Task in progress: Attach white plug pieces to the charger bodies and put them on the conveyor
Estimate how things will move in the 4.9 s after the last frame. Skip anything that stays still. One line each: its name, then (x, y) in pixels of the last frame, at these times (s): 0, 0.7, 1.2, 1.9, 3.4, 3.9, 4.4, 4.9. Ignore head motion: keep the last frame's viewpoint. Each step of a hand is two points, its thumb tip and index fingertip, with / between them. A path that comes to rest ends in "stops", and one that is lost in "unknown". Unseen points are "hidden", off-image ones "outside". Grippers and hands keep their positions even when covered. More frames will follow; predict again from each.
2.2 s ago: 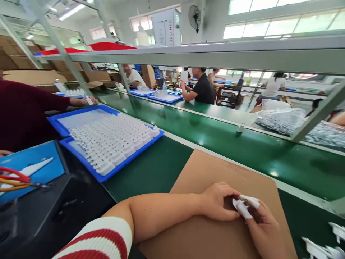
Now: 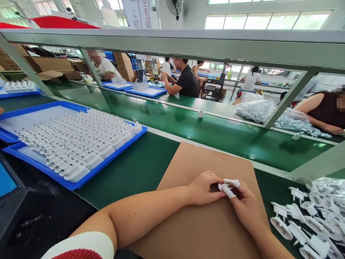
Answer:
white two-pin plug piece: (223, 188) (222, 186) (222, 186) (220, 185) (219, 179) (219, 180) (219, 181) (217, 186)
left hand: (226, 197)/(224, 188) (224, 192)/(224, 188) (223, 190)/(222, 187) (222, 190)/(220, 185) unknown
right hand: (225, 189)/(223, 183) (224, 187)/(222, 182) (221, 187)/(220, 182) (221, 187)/(219, 179) (217, 183)/(222, 183) unknown

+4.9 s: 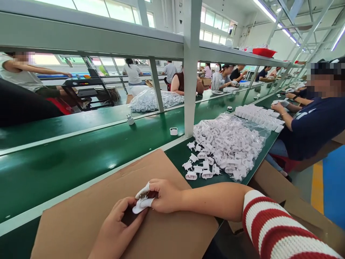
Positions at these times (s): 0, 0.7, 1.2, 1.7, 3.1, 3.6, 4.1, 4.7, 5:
white two-pin plug piece: (139, 207) (139, 201) (149, 182) (146, 198) (113, 224) (110, 227) (116, 224) (122, 219) (133, 210)
white charger body: (174, 132) (174, 132) (174, 132) (151, 141) (146, 205) (144, 206) (141, 210) (133, 214) (135, 210)
left hand: (144, 207)/(139, 204) (144, 206)/(142, 197) (136, 191)/(134, 185) (158, 144)/(149, 138) (145, 208)/(146, 205) (146, 209)/(146, 206) (145, 210)/(146, 208) (145, 210)/(145, 207) (148, 206)/(146, 202)
right hand: (143, 206)/(137, 201) (142, 199)/(140, 192) (151, 181)/(150, 173) (146, 200)/(141, 195) (144, 203)/(126, 206) (145, 202)/(126, 207) (146, 200)/(131, 205) (146, 200)/(134, 205) (151, 201)/(140, 204)

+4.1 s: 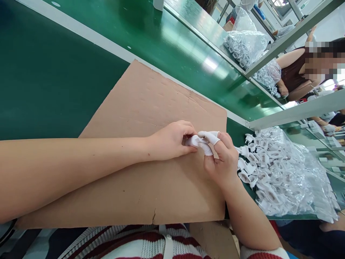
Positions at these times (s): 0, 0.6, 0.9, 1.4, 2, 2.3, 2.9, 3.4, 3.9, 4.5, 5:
white two-pin plug piece: (195, 140) (205, 147) hidden (268, 92) hidden hidden hidden hidden hidden hidden hidden
white charger body: (189, 142) (195, 146) (278, 168) (266, 101) (244, 10) stops
white two-pin plug piece: hidden hidden hidden hidden hidden hidden (236, 133) (222, 138) (214, 134) (219, 132) (207, 156)
white charger body: hidden hidden hidden hidden hidden hidden outside outside outside outside (286, 117)
left hand: (199, 149)/(196, 146) (199, 149)/(196, 145) (202, 148)/(197, 141) (214, 99)/(203, 90) (209, 103)/(200, 74) (199, 119)/(190, 94) (208, 134)/(209, 128) (209, 137)/(215, 135) (212, 132)/(214, 129) (204, 105)/(204, 98) (220, 103)/(233, 104)
right hand: (207, 144)/(199, 135) (207, 143)/(198, 136) (205, 147)/(198, 139) (218, 134)/(227, 120) (230, 139)/(233, 134) (230, 148)/(231, 139) (241, 139)/(235, 122) (221, 137)/(222, 127) (215, 140)/(215, 130) (223, 134)/(220, 129) (212, 162)/(206, 149)

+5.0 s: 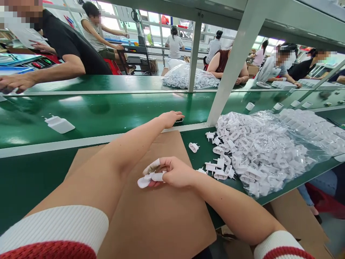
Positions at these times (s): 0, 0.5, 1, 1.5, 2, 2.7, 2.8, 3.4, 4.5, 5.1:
white two-pin plug piece: (144, 182) (154, 163) (119, 173) (109, 183) (110, 185) (120, 180) (111, 186) (119, 185) (144, 170) (145, 169)
white charger body: (180, 119) (111, 162) (122, 181) (130, 181) (125, 183) (109, 187) (104, 187) (109, 181) (140, 176) (143, 176)
left hand: (172, 125)/(184, 118) (157, 146)/(149, 139) (152, 181)/(155, 170) (151, 181)/(151, 180) (150, 180)/(148, 182) (148, 177)/(150, 174) (144, 175)/(149, 170) (132, 182)/(144, 167) (149, 174)/(151, 165) (149, 175)/(150, 164)
right hand: (146, 186)/(146, 176) (159, 164)/(161, 148) (153, 166)/(147, 159) (149, 175)/(129, 170) (150, 172)/(137, 173) (145, 178)/(139, 158) (146, 178)/(139, 162) (152, 174)/(137, 170) (232, 112)/(228, 110) (225, 123)/(228, 120)

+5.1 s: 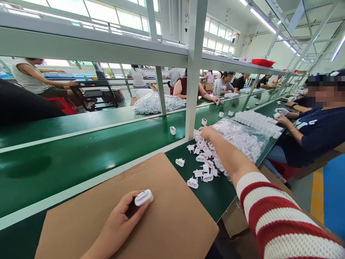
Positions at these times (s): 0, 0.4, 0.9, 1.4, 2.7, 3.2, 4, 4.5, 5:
white two-pin plug piece: (143, 196) (143, 199) (136, 171) (123, 144) (28, 190) stops
white charger body: (145, 200) (146, 202) (142, 175) (123, 147) (38, 188) stops
white two-pin plug piece: (180, 162) (180, 162) (177, 166) (176, 167) (146, 192) (144, 194) (143, 197) (154, 187) (124, 147)
white charger body: (172, 130) (172, 130) (172, 130) (172, 130) (141, 198) (137, 201) (131, 207) (149, 194) (129, 150)
white two-pin plug piece: (192, 183) (192, 183) (192, 183) (192, 183) (192, 183) (192, 183) (192, 183) (192, 183) (187, 170)
left hand: (146, 203)/(145, 193) (148, 202)/(146, 192) (145, 174)/(140, 171) (130, 141)/(117, 142) (164, 189)/(164, 187) (164, 191)/(164, 190) (164, 190)/(164, 190) (163, 185)/(162, 179) (131, 148)/(121, 150)
right hand: (200, 134)/(201, 131) (202, 135)/(200, 132) (180, 166)/(178, 165) (179, 169)/(173, 166) (164, 182)/(156, 182) (168, 180)/(160, 186) (169, 179)/(158, 185) (182, 180)/(174, 171) (191, 170)/(187, 170)

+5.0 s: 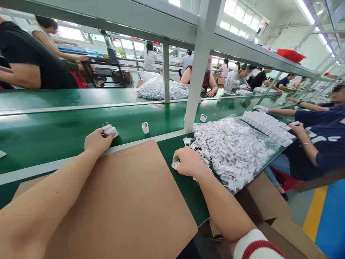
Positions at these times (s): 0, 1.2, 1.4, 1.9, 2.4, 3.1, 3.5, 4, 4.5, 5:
white two-pin plug piece: (108, 129) outside stops
white charger body: (113, 132) outside stops
white two-pin plug piece: (176, 165) (139, 176) (131, 181) (127, 182) (131, 182) (129, 167) (95, 132) (67, 140) stops
white charger body: (145, 128) (134, 182) (127, 186) (125, 186) (122, 188) (127, 172) (98, 136) (72, 145) stops
white two-pin plug piece: hidden hidden (171, 156) (171, 156) (171, 156) (173, 157) (176, 149) (164, 151) (147, 171) (145, 172)
white charger body: (203, 119) (203, 119) (203, 119) (203, 119) (203, 119) (203, 119) (203, 119) (129, 128) (157, 171) (157, 172)
left hand: (122, 132)/(112, 131) (150, 182)/(150, 178) (149, 182)/(147, 182) (148, 182)/(146, 183) (147, 183)/(142, 186) (142, 167)/(141, 163) (117, 130)/(95, 130) (135, 131)/(132, 134) (152, 182)/(149, 173) (151, 185)/(143, 172)
right hand: (181, 167)/(176, 165) (150, 172)/(143, 168) (145, 176)/(138, 172) (145, 175)/(137, 174) (148, 174)/(144, 176) (171, 159)/(166, 147) (176, 152)/(173, 145) (162, 151)/(163, 147) (148, 168)/(150, 163) (148, 172)/(152, 164)

